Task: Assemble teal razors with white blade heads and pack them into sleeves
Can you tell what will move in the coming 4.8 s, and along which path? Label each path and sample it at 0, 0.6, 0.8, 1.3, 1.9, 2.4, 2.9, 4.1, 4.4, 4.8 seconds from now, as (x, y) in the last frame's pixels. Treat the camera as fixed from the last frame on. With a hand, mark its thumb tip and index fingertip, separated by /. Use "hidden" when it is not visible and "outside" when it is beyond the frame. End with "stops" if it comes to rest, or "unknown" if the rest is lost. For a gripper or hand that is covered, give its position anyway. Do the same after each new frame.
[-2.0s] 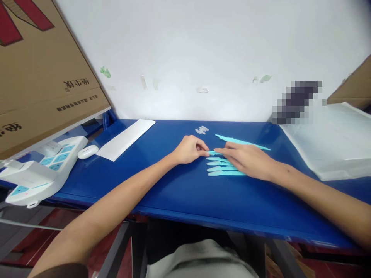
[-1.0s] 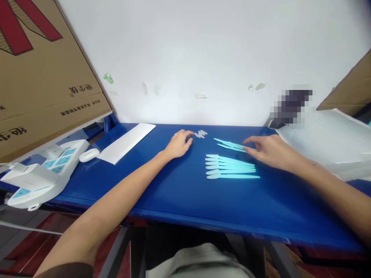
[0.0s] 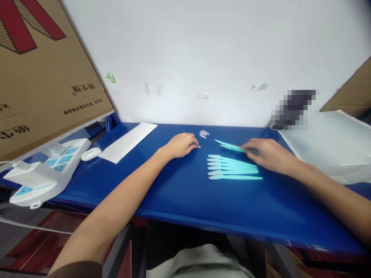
small translucent blade head: (199, 147) (200, 147) (200, 147) (204, 141) (202, 146) (200, 145) (196, 146) (195, 148) (201, 147) (202, 147)
left hand: (195, 146)/(198, 148) (195, 146)/(199, 148) (197, 146)/(200, 149) (200, 140)/(203, 142) (198, 147)/(201, 150) (196, 148)/(199, 150) (197, 148)/(195, 149) (194, 149)/(194, 149) (198, 147)/(201, 146) (199, 147)/(200, 149)

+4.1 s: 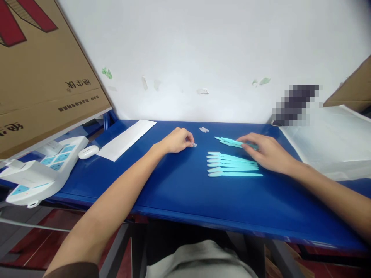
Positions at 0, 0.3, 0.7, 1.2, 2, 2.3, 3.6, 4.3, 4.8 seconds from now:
teal razor: (237, 144) (237, 144) (236, 144) (237, 144) (231, 148) (228, 150) (226, 153) (231, 152) (231, 152)
small translucent blade head: (195, 145) (200, 144) (202, 144) (203, 144) (211, 148) (212, 149) (215, 145) stops
small translucent blade head: (205, 130) (205, 130) (205, 130) (205, 130) (205, 130) (205, 130) (205, 130) (197, 137) (192, 142)
left hand: (193, 146)/(193, 146) (197, 144)/(200, 143) (199, 144)/(200, 146) (199, 144)/(201, 145) (208, 149)/(210, 148) (209, 150)/(211, 149) (218, 143)/(217, 143) (197, 133)/(205, 133) (193, 145)/(192, 144)
right hand: (242, 144)/(236, 144) (241, 146)/(235, 145) (241, 145)/(235, 145) (241, 144)/(235, 144) (239, 150)/(226, 147) (239, 151)/(224, 148) (229, 153)/(221, 152) (242, 146)/(237, 141) (238, 147)/(238, 146)

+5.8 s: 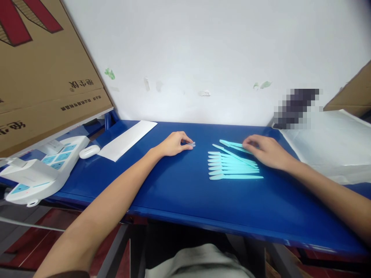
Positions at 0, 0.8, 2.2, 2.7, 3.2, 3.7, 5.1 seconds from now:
teal razor: (238, 145) (238, 148) (226, 148) (221, 148) (221, 147) (213, 147) (232, 150)
small translucent blade head: (194, 144) (192, 144) (205, 147) (207, 147) (208, 147) (207, 148) (215, 150)
left hand: (193, 148)/(194, 145) (191, 143)/(192, 144) (203, 149)/(204, 149) (204, 149)/(205, 149) (204, 149)/(205, 149) (205, 149)/(205, 149) (196, 135)/(189, 142)
right hand: (243, 144)/(243, 149) (243, 149)/(241, 151) (233, 148)/(225, 147) (230, 147)/(221, 147) (230, 148)/(220, 147) (225, 148)/(214, 147) (235, 152)/(225, 147)

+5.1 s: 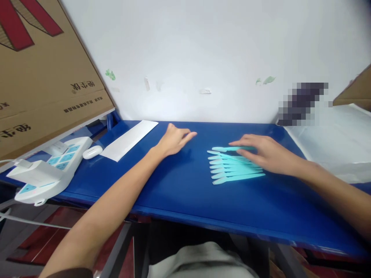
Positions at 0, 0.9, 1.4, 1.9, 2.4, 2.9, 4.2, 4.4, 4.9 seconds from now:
white padded sleeve: (130, 140) (190, 148) (181, 123) (181, 131) (216, 146) (193, 149) (187, 154) (191, 155) (252, 211)
bunch of teal razors: (235, 168) (234, 166) (274, 132) (252, 131) (256, 130) (235, 155) (236, 156) (231, 160) (274, 132)
left hand: (197, 133)/(191, 141) (201, 155)/(200, 135) (186, 118)/(184, 106) (173, 114)/(172, 110) (199, 153)/(215, 145) (218, 172)/(214, 154) (212, 169)/(210, 146) (215, 172)/(214, 149) (289, 250)/(280, 188)
right hand: (237, 150)/(227, 146) (241, 172)/(228, 165) (246, 135)/(257, 138) (235, 134)/(249, 145) (238, 134)/(252, 144) (239, 158)/(243, 159) (242, 158)/(241, 155) (234, 160)/(232, 157) (281, 139)/(283, 141)

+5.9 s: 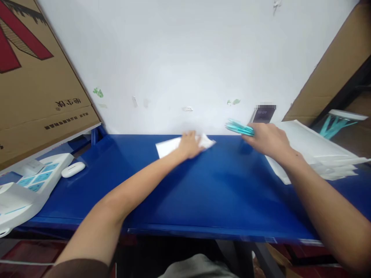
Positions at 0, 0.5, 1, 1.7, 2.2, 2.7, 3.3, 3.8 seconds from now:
white padded sleeve: (184, 144) (186, 158) (185, 159) (175, 151) (179, 152) (176, 144) (213, 166) (202, 140)
bunch of teal razors: (242, 129) (224, 148) (213, 150) (201, 127) (201, 131) (192, 119) hidden hidden
left hand: (212, 154)/(210, 144) (201, 162)/(203, 144) (205, 164)/(202, 141) (192, 143)/(188, 125) (199, 165)/(195, 126) (193, 141)/(187, 121) (213, 166)/(211, 147) (197, 142)/(197, 137)
right hand: (245, 134)/(248, 137) (227, 152)/(230, 153) (220, 150)/(219, 149) (205, 123)/(223, 119) (207, 136)/(212, 129) (166, 95)/(178, 89) (213, 112)/(224, 116) (225, 138)/(235, 140)

